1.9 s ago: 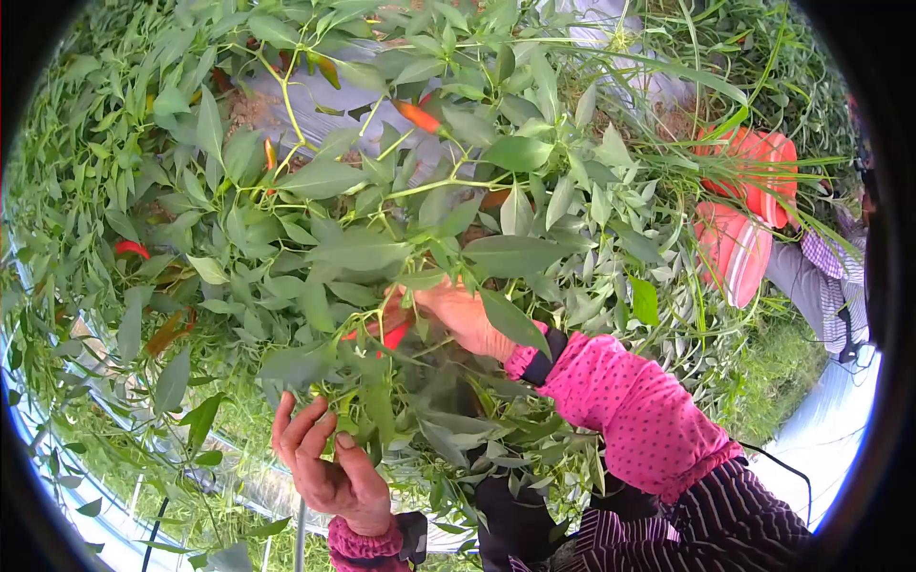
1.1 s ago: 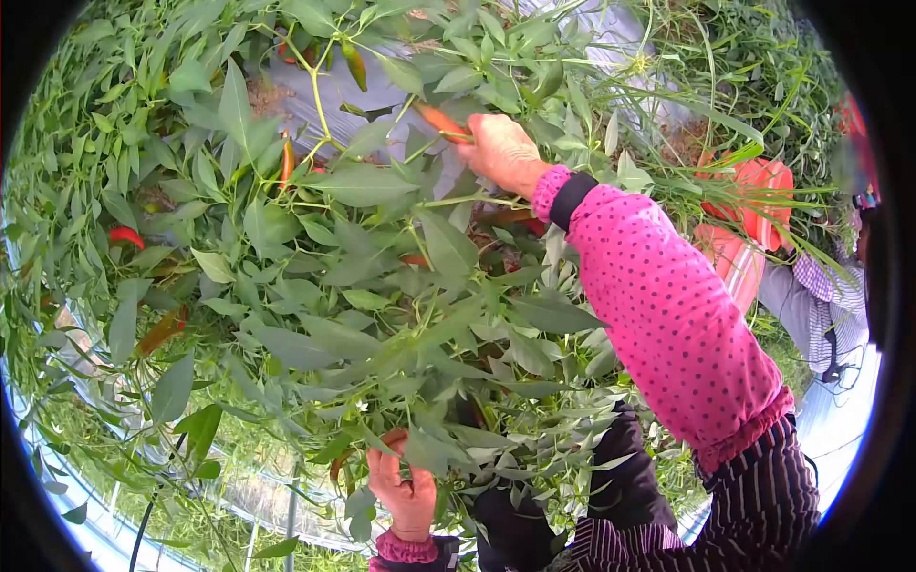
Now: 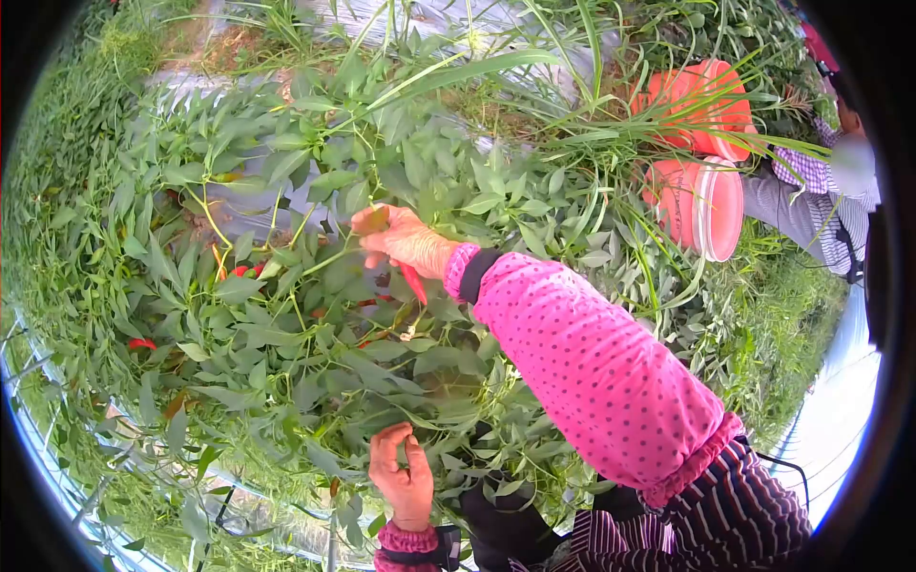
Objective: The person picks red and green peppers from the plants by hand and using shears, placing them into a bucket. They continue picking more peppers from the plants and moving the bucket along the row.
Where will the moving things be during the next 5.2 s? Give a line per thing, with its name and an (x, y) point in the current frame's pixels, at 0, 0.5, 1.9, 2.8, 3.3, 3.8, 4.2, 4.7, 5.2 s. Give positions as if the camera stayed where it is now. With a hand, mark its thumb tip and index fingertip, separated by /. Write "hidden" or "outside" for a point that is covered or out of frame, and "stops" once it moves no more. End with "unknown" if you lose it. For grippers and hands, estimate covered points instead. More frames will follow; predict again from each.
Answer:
pink bucket with white rim: (697, 207) (697, 207) (681, 218) (659, 193) outside hidden (133, 59) (204, 28) (185, 44)
orange-green chili pepper: (372, 222) (592, 268) hidden hidden hidden hidden hidden hidden hidden
left hand: (411, 440)/(409, 434) (460, 418)/(450, 407) (512, 463)/(508, 453) (359, 508)/(360, 506) (340, 516)/(343, 512) (330, 527)/(331, 521) (104, 402)/(104, 390) (160, 345)/(156, 336) (188, 342)/(187, 332)
right hand: (358, 243)/(355, 224) (586, 277)/(578, 272) (693, 261)/(681, 258) (759, 315)/(761, 282) unknown

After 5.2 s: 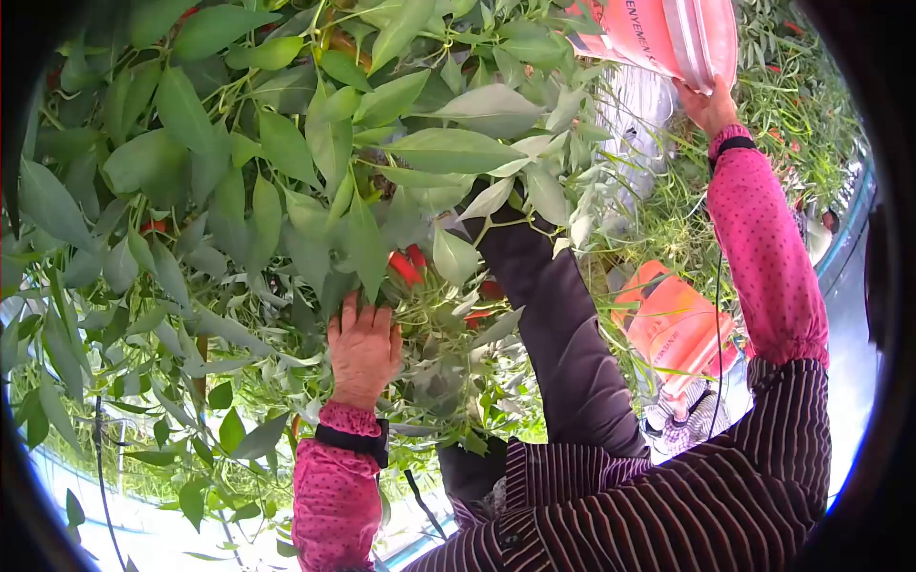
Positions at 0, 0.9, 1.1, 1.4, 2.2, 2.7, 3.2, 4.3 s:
pink bucket with white rim: (658, 36) (660, 1) stops
bunch of red chili peppers: (406, 266) (395, 247) (428, 246) (433, 228) (419, 385) (397, 335) (397, 351) (399, 356)
left hand: (394, 331)/(385, 309) (376, 292)/(373, 280) (372, 292)/(373, 279) (361, 290)/(363, 277) (383, 316)/(380, 301) (377, 315)/(383, 301) (378, 288)/(377, 277) (370, 296)/(370, 286)
right hand: (709, 72)/(693, 75) (411, 260)/(410, 255) (408, 239)/(404, 225) (405, 230)/(406, 220) (413, 413)/(419, 382) (436, 336)/(434, 318) (434, 348)/(434, 336) (428, 356)/(427, 337)

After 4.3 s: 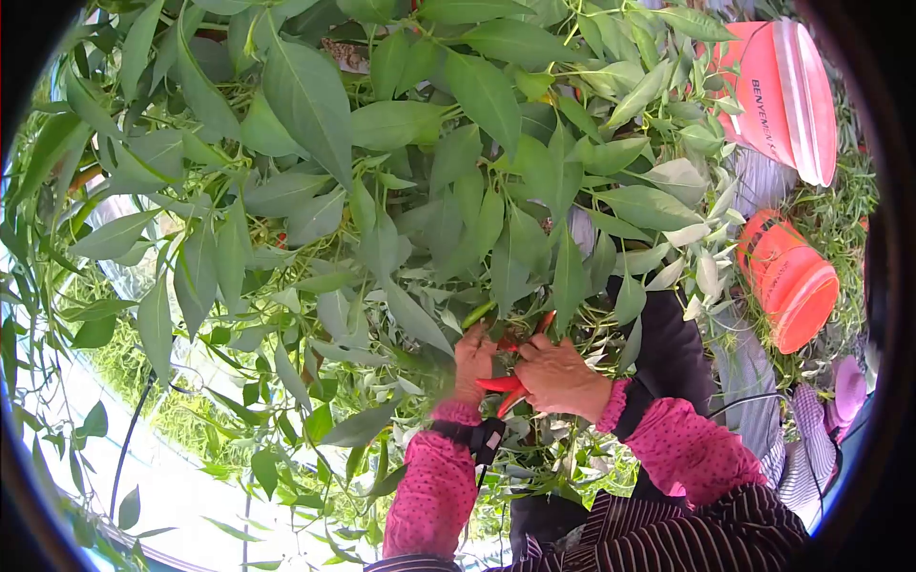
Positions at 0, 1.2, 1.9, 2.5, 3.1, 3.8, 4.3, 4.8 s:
bunch of red chili peppers: (505, 389) (494, 333) (494, 316) (503, 283) (481, 369) (479, 353) (493, 337) (482, 345)
left hand: (492, 330)/(493, 321) (350, 238)/(338, 216) (273, 333)/(294, 290) (291, 390)/(320, 399) (429, 370)/(439, 350) (295, 340)/(295, 330) (310, 349)/(310, 337) (305, 347)/(306, 334)
right hand: (530, 395)/(534, 379) (474, 369)/(473, 357) (477, 354)/(478, 340) (493, 335)/(491, 324) (468, 397)/(464, 386) (458, 366)/(457, 351) (470, 364)/(464, 345) (456, 365)/(458, 364)

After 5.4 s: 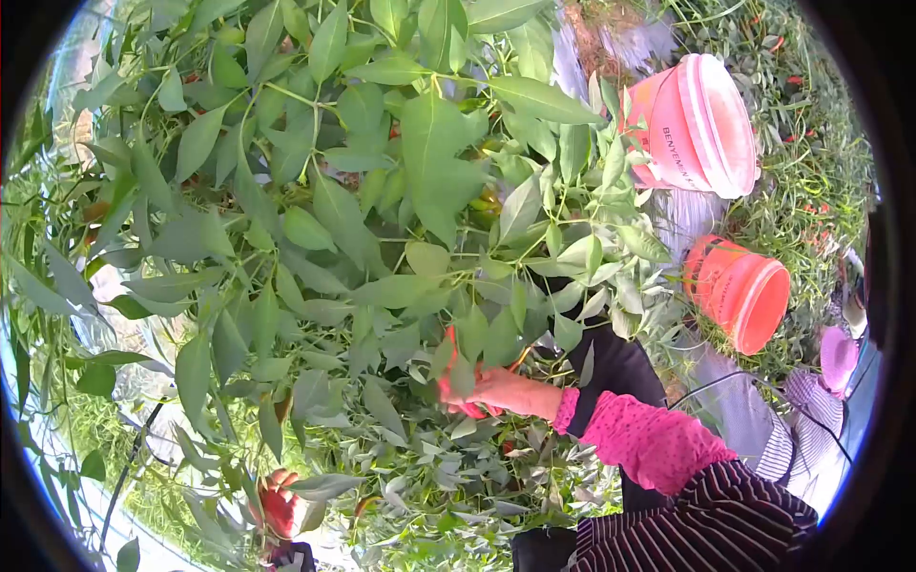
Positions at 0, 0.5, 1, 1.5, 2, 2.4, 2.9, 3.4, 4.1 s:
pink bucket with white rim: (690, 129) (690, 129) (690, 129) (683, 129) (668, 148) stops
bunch of red chili peppers: (464, 383) (490, 376) (709, 226) (686, 103) (686, 103) hidden hidden hidden hidden
green chili peppers: hidden (440, 419) (710, 207) hidden hidden hidden hidden hidden hidden
red chili pepper: hidden hidden hidden hidden (544, 92) (536, 92) (517, 112) (523, 80) (550, 177)
left hand: (254, 487)/(266, 470) (473, 391)/(479, 376) (712, 203)/(702, 197) (624, 68)/(608, 46) (551, 207)/(548, 185) (555, 227)/(558, 195) (546, 227)/(549, 200) (547, 224)/(547, 205) (563, 207)/(568, 190)
right hand: (445, 399)/(449, 401) (488, 400)/(490, 374) (702, 241)/(694, 226) (722, 130)/(728, 128) (605, 143)/(602, 142) (537, 106)/(537, 108) (513, 125)/(516, 118) (501, 88)/(503, 93) (548, 196)/(547, 194)

